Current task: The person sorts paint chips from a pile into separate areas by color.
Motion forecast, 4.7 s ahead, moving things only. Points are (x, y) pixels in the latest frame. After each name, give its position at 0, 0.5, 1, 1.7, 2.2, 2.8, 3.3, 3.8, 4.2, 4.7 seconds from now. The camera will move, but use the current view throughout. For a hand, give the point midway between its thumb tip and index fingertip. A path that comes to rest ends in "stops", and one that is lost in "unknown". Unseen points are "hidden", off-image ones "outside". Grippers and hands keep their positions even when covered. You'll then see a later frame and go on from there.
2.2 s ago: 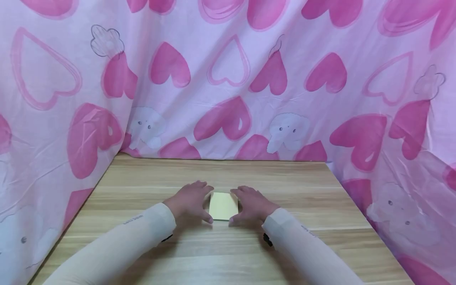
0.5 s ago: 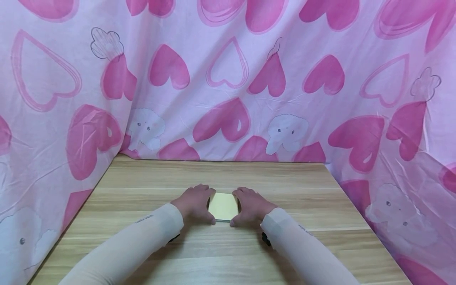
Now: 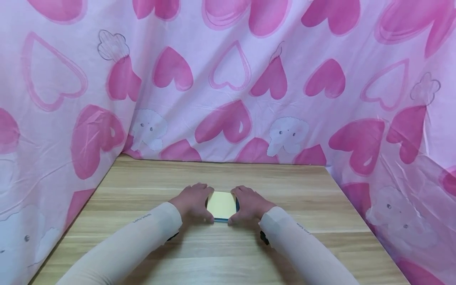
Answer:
pale yellow paint chip: (222, 204) (214, 202) (207, 202) (195, 202) (187, 203) (182, 205) (178, 205) (173, 207) stops
left hand: (214, 207) (207, 205) (199, 204) (188, 205) (180, 205) (173, 206) (169, 208) (164, 209) stops
right hand: (230, 209) (223, 206) (216, 205) (204, 205) (197, 206) (191, 208) (187, 209) (183, 210) stops

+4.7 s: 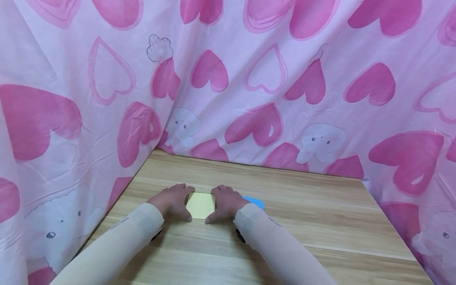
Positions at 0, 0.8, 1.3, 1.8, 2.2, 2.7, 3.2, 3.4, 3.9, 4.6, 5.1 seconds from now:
left hand: (193, 205) (199, 202) (206, 202) (216, 203) (224, 203) (232, 206) (240, 209) (241, 209) (244, 211) (245, 211) (248, 209)
right hand: (209, 208) (216, 202) (224, 200) (234, 201) (241, 201) (251, 205) (257, 208) (258, 209) (258, 212) stops

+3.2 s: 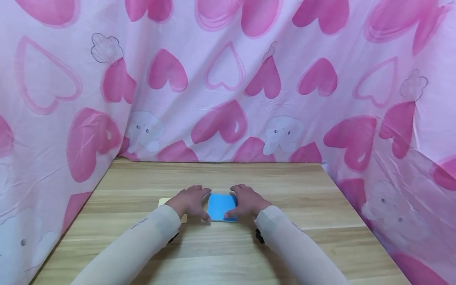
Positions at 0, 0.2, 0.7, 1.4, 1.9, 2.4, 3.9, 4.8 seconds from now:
blue paint chip: (222, 207) (222, 207) (222, 207) (223, 207) (225, 205) (233, 203) (254, 205) (259, 207)
left hand: (211, 207) (212, 207) (215, 209) (216, 208) (219, 206) (227, 204) (247, 206) (253, 208)
right hand: (227, 204) (228, 204) (229, 208) (230, 209) (233, 209) (241, 206) (261, 207) (267, 209)

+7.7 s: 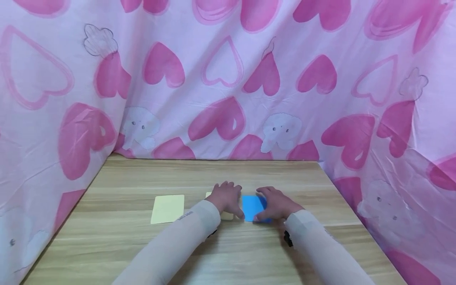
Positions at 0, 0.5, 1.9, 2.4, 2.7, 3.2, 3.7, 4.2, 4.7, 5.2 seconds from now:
pale yellow paint chip: (219, 206) (219, 206) (220, 207) (219, 205) (218, 204) (213, 203) (207, 202) (204, 201) (200, 201) (197, 201)
left hand: (243, 206) (232, 202) (217, 208) (216, 207) (215, 206) (209, 205) (203, 205) (199, 203) (196, 204) (192, 205)
right hand: (256, 206) (244, 206) (229, 210) (228, 209) (227, 208) (222, 205) (216, 205) (212, 204) (209, 204) (205, 203)

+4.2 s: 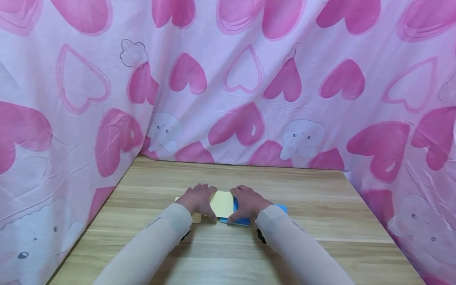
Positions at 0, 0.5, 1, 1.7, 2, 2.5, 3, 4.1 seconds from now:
pale yellow paint chip: (221, 204) (217, 204) (214, 204) (210, 204) (208, 204) (205, 204) (202, 206) (195, 208)
left hand: (216, 206) (213, 206) (210, 207) (205, 207) (203, 207) (200, 207) (197, 209) (191, 211)
right hand: (229, 207) (226, 207) (222, 206) (218, 207) (217, 207) (214, 207) (211, 209) (205, 211)

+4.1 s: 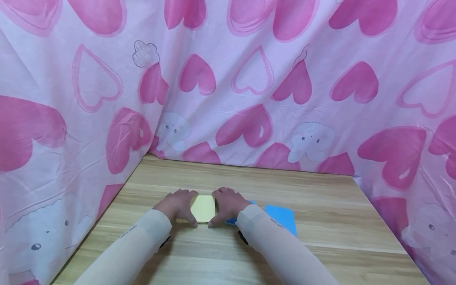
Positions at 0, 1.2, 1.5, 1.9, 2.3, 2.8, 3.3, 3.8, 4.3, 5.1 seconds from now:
left hand: (197, 211) (190, 211) (192, 210) (197, 209) (205, 207) (216, 207) (226, 208) (234, 212) stops
right hand: (211, 211) (204, 212) (204, 211) (213, 207) (223, 206) (235, 207) (244, 211) stops

